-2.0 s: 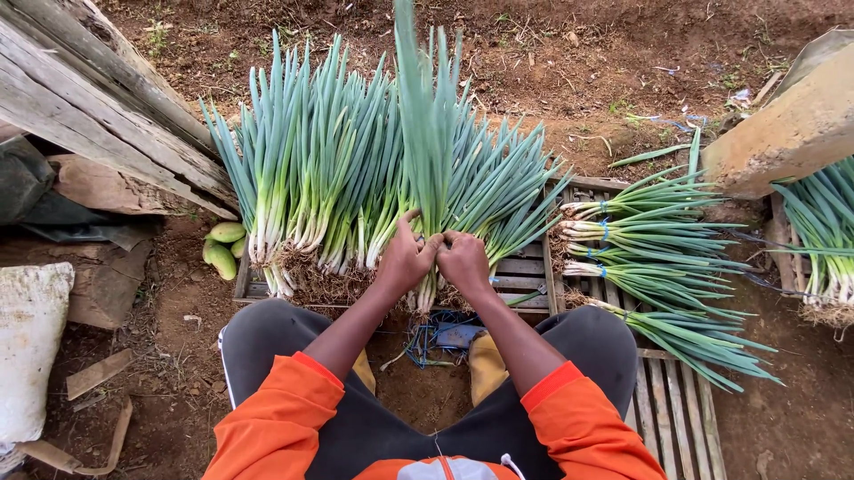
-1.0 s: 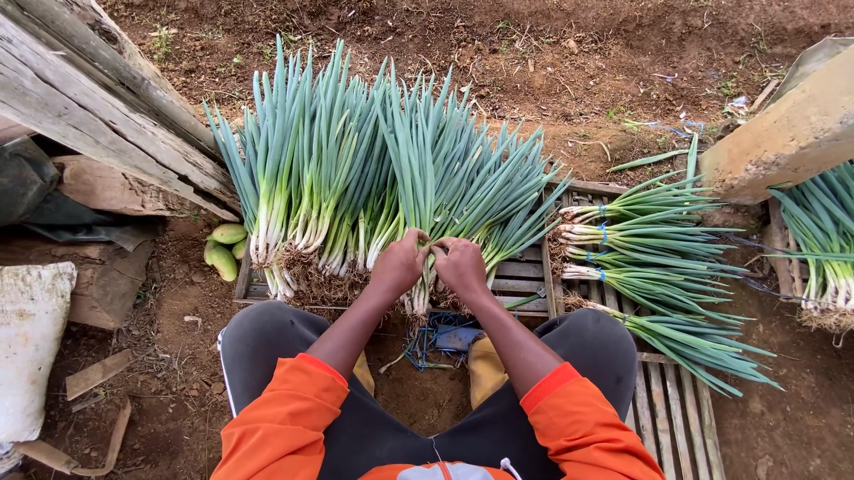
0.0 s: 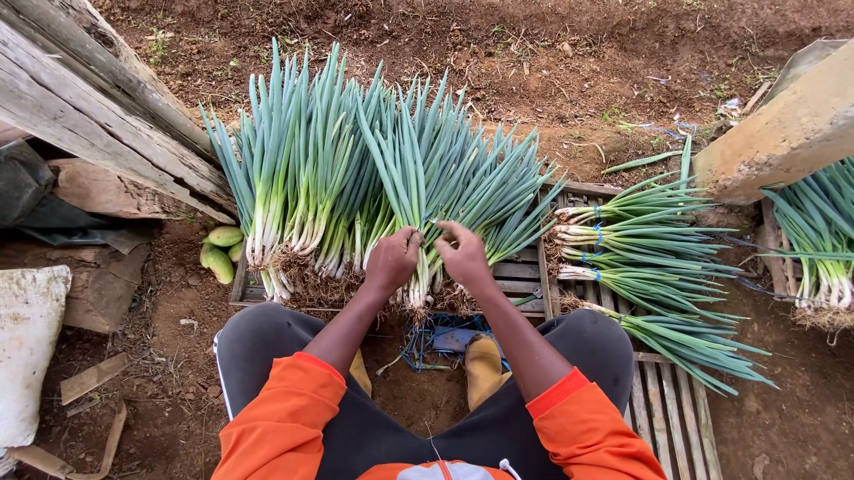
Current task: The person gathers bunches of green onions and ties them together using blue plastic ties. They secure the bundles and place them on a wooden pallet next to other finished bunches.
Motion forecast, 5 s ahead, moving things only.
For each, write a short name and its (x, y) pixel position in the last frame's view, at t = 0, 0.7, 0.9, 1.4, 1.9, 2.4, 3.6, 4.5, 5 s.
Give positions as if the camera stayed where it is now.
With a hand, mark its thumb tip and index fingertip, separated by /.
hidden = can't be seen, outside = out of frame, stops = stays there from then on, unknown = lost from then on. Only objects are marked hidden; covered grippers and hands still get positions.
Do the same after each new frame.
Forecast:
blue plastic tie: (435, 227) (433, 228) (433, 228) (428, 235) (423, 242) (432, 226) (431, 251) (421, 248) (422, 250)
left hand: (420, 237)/(420, 244) (422, 240)/(426, 227) (414, 239)/(418, 218) (418, 235)/(421, 212) (427, 233)/(425, 209) (423, 249)/(424, 239) (424, 258)/(419, 255) (419, 236)/(413, 242) (419, 237)/(412, 242)
right hand: (438, 244)/(435, 228) (428, 240)/(429, 239) (429, 235)/(430, 236) (415, 249)/(414, 246) (415, 243)/(411, 250) (427, 238)/(423, 242) (431, 242)/(427, 234) (419, 248)/(425, 242) (432, 249)/(427, 260)

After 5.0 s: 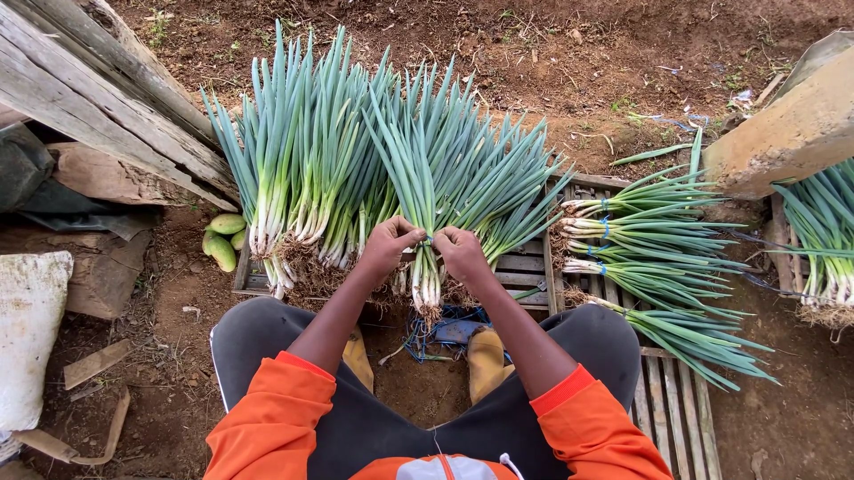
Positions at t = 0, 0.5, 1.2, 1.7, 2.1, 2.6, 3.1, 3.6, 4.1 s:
left hand: (424, 228)/(416, 234) (415, 225)/(410, 230) (419, 231)/(413, 238) (411, 228)/(405, 237) stops
right hand: (437, 241)/(431, 252) (440, 234)/(429, 238) (451, 235)/(438, 234) (459, 230)/(451, 236) (445, 247)/(436, 238) (446, 236)/(450, 218) (435, 246)/(433, 250) (434, 241)/(430, 239) (437, 234)/(435, 239)

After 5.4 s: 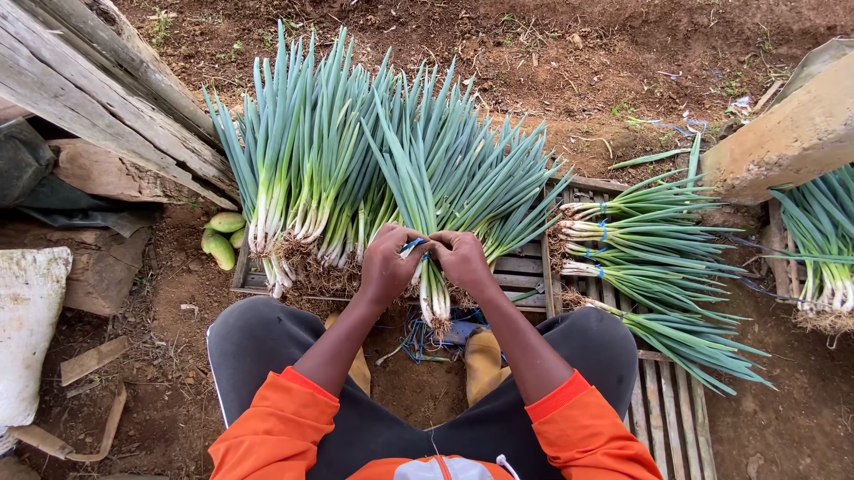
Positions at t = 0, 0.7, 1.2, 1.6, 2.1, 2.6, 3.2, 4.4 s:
blue plastic tie: (415, 245) (410, 235) (420, 235) (432, 231) (436, 227) (438, 227) (438, 229) (432, 233)
left hand: (429, 245)/(424, 243) (426, 242)/(418, 232) (425, 239)/(424, 240) (415, 229)/(417, 234) (430, 247)/(430, 234) (427, 243)/(423, 245) (431, 248)/(424, 246) (428, 240)/(427, 241)
right hand: (429, 243)/(421, 242) (428, 253)/(418, 253) (428, 243)/(421, 242) (433, 237)/(428, 237) (431, 236)/(426, 234) (430, 235)/(429, 236) (432, 238)/(429, 241) (437, 246)/(439, 228)

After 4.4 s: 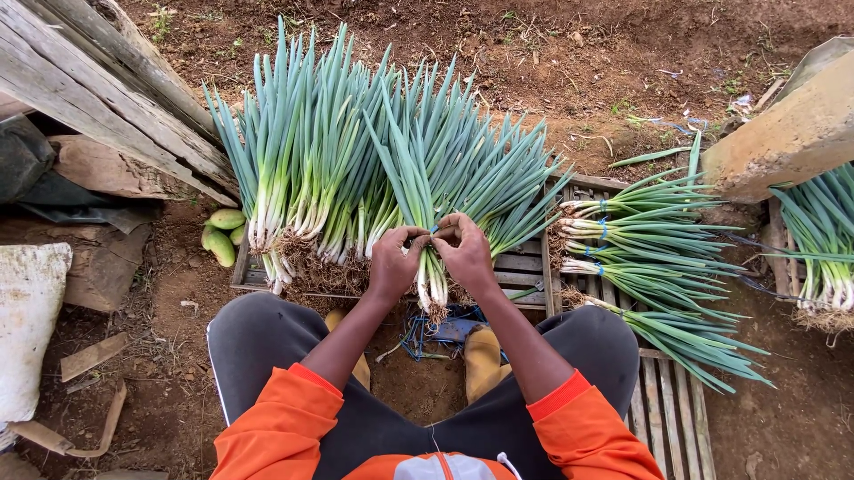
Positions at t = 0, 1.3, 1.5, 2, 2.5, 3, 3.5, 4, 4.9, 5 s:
bunch of green onions: (415, 191) (417, 192) (416, 191) (416, 190) (418, 190) (418, 192) (419, 195) (422, 203) (489, 193) (477, 192)
blue plastic tie: (432, 229) (430, 244) (430, 244) (430, 242) (430, 240) (427, 242) (427, 249) (428, 256) (446, 300) (445, 299)
left hand: (428, 236)/(427, 237) (424, 243)/(425, 245) (425, 243)/(426, 245) (423, 242)/(424, 244) (426, 242)/(425, 240) (411, 235)/(413, 235) (404, 238)/(409, 238) (404, 242)/(402, 247) (474, 304)/(449, 275) (470, 300)/(447, 273)
right hand: (436, 242)/(439, 224) (433, 241)/(430, 243) (428, 249)/(428, 245) (430, 248)/(430, 247) (434, 245)/(435, 243) (437, 253)/(439, 253) (435, 252)/(438, 258) (438, 251)/(437, 255) (455, 254)/(473, 239) (435, 257)/(456, 239)

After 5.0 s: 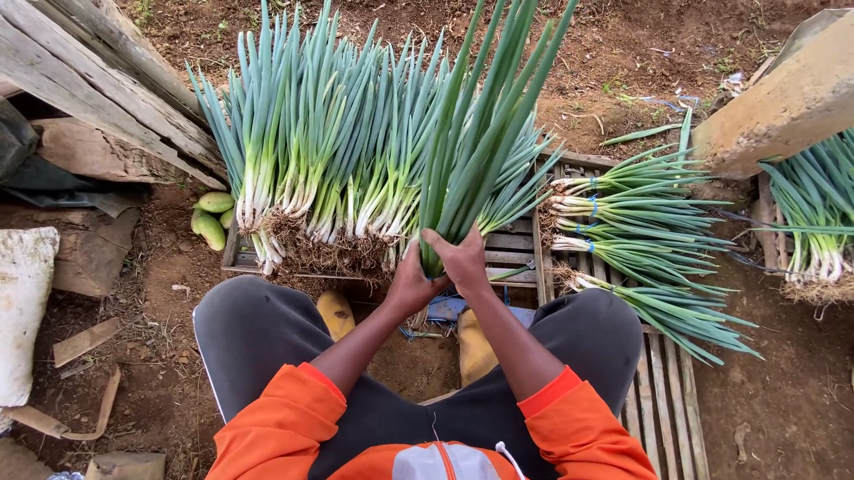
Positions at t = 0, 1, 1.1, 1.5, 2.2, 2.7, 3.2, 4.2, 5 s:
bunch of green onions: (464, 167) (545, 181) (573, 191) (636, 189) (664, 184) (705, 249) (668, 260) (637, 274) (637, 274)
blue plastic tie: (434, 274) (433, 263) (453, 243) (521, 222) (586, 203) (643, 244) (603, 249) (588, 255) (588, 255)
left hand: (459, 274)/(436, 249) (437, 276)/(433, 242) (432, 266)/(429, 241) (449, 262)/(446, 243) (470, 251)/(472, 244) (453, 240)/(455, 241) (444, 248)/(446, 245) (438, 262)/(438, 250) (428, 265)/(423, 254)
right hand: (423, 232)/(445, 216) (491, 194)/(504, 193) (525, 182)/(532, 184) (625, 178)/(623, 168) (603, 185)/(594, 183) (666, 238)/(658, 240) (626, 249)/(614, 254) (569, 290)/(564, 277) (549, 289)/(554, 275)

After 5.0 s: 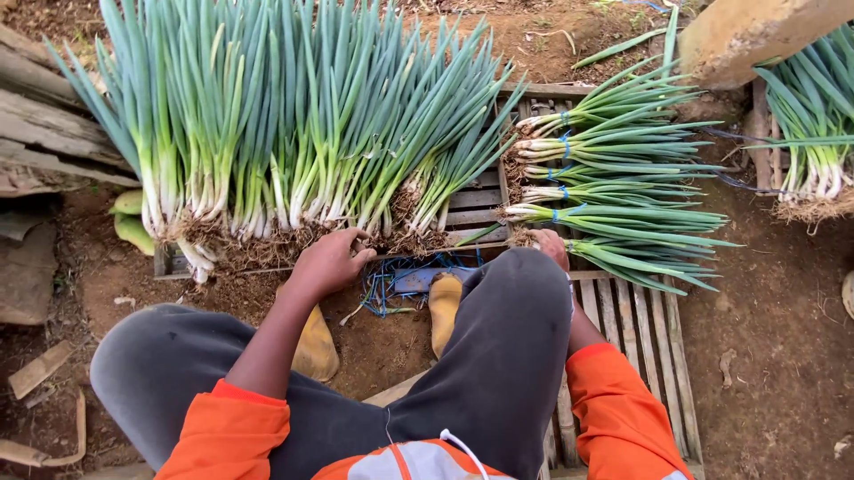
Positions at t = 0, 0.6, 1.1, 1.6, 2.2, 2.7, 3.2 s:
left hand: (372, 255)/(367, 241) (366, 298)/(356, 297) (389, 311)/(382, 298) (424, 305)/(422, 279) (409, 289)/(409, 283) (407, 291)/(401, 272) (373, 310)/(371, 302)
right hand: (521, 247)/(526, 231) (606, 110)/(594, 124) (411, 174)/(415, 179) (421, 168)/(422, 169) (429, 156)/(426, 157) (426, 163)/(424, 161) (417, 171)/(417, 167)

